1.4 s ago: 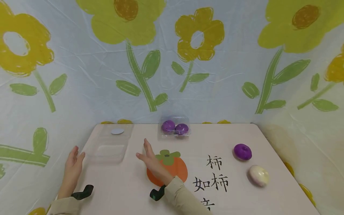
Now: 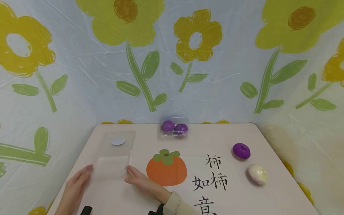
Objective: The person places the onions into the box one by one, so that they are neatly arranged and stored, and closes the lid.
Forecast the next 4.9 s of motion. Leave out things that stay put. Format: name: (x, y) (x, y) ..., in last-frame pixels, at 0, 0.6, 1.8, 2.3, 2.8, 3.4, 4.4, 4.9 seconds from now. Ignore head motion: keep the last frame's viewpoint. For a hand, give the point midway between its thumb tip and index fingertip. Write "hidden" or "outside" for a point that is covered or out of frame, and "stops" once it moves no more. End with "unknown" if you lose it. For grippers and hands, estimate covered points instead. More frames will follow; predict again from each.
clear plastic clamshell box with oval sticker: (114, 157) (120, 166) (149, 176) (164, 175) (172, 176) (175, 174) (177, 169) (178, 172)
left hand: (88, 169) (98, 182) (127, 197) (142, 197) (154, 197) (157, 191) (163, 185) (163, 183)
right hand: (126, 173) (138, 184) (177, 191) (192, 190) (203, 189) (207, 188) (210, 185) (223, 173)

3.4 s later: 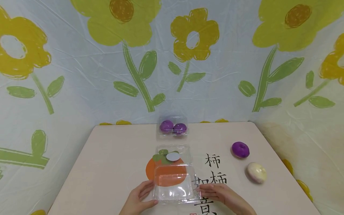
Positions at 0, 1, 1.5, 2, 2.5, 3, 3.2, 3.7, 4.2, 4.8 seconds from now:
white onion: (256, 173) (256, 173) (256, 173) (256, 173) (256, 173) (256, 173) (257, 171) (257, 171) (255, 170) (249, 164)
left hand: (157, 192) (162, 186) (163, 184) (163, 188) stops
right hand: (207, 187) (210, 184) (223, 172) (254, 160) (270, 161) (264, 164) (261, 166) (258, 168) (256, 166) (250, 160)

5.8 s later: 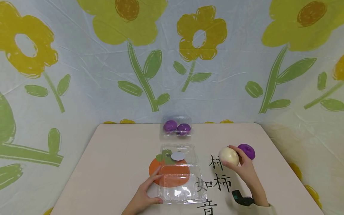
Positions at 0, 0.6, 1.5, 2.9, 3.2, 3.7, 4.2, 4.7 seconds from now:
white onion: (229, 158) (207, 162) (176, 178) (171, 180) stops
right hand: (228, 155) (204, 160) (173, 177) (172, 182) (172, 182) (176, 179) (204, 170) (235, 156)

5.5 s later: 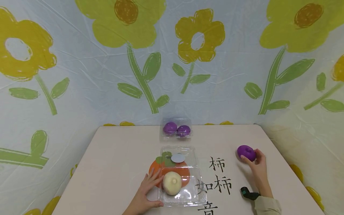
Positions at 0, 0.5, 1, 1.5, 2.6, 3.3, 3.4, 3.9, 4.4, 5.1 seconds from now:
purple onion: (246, 153) (246, 154) (246, 154) hidden (235, 154) (218, 160) (214, 163) (198, 179) (192, 187) (192, 189)

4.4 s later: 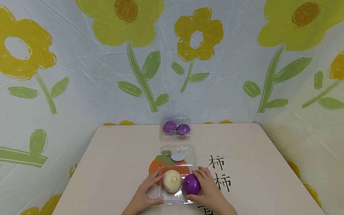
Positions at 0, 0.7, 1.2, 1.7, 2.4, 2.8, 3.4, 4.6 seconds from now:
clear plastic clamshell box with oval sticker: (180, 175) (180, 175) (180, 175) (180, 174) (181, 172) (181, 173) (182, 182) (181, 183)
right hand: (189, 186) (200, 167) (198, 165) (197, 165) (198, 163) (200, 163) (201, 169) (202, 177)

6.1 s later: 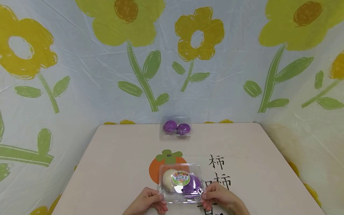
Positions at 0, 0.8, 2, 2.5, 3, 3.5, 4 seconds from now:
clear plastic clamshell box with oval sticker: (181, 183) (181, 182) (181, 182) (181, 176) (179, 168) (178, 160) (179, 155)
white onion: (171, 181) (171, 181) (171, 180) (171, 175) (169, 167) (169, 159) (170, 155)
purple onion: (191, 186) (191, 186) (191, 185) (190, 179) (188, 171) (187, 163) (187, 158)
left hand: (165, 203) (156, 184) (166, 184) (165, 179) (165, 171) (165, 162) (165, 157)
right hand: (204, 201) (207, 178) (198, 180) (197, 176) (194, 167) (193, 160) (193, 155)

